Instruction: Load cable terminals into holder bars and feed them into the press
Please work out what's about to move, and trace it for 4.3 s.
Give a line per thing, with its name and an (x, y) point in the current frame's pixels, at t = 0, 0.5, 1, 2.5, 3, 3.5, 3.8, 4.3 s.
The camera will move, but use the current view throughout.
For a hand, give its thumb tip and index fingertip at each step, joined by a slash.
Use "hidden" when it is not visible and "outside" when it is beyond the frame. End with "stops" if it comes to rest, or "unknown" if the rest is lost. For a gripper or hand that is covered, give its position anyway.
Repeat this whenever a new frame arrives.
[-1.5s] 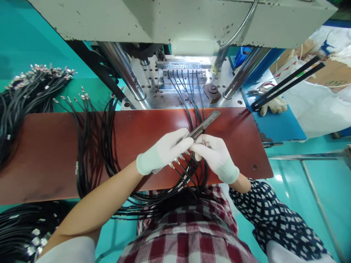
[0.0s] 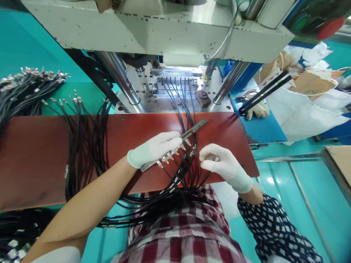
long metal holder bar: (174, 145) (164, 135) (174, 146) (172, 148) stops
single black cable with metal terminal: (206, 178) (206, 184) (212, 172) (197, 178) (193, 179) hidden hidden hidden
bunch of black cables with metal terminals: (178, 190) (177, 205) (181, 194) (176, 189) (173, 190) (172, 189) stops
left hand: (184, 140)/(177, 149) (163, 128)/(158, 147) (187, 140)/(180, 151) (182, 141)/(175, 151) stops
right hand: (198, 163)/(200, 158) (223, 179)/(212, 170) (201, 141)/(201, 153) (190, 145)/(192, 145) (186, 148)/(188, 150) (180, 154)/(182, 154) (180, 153)/(181, 155) (175, 159)/(176, 160)

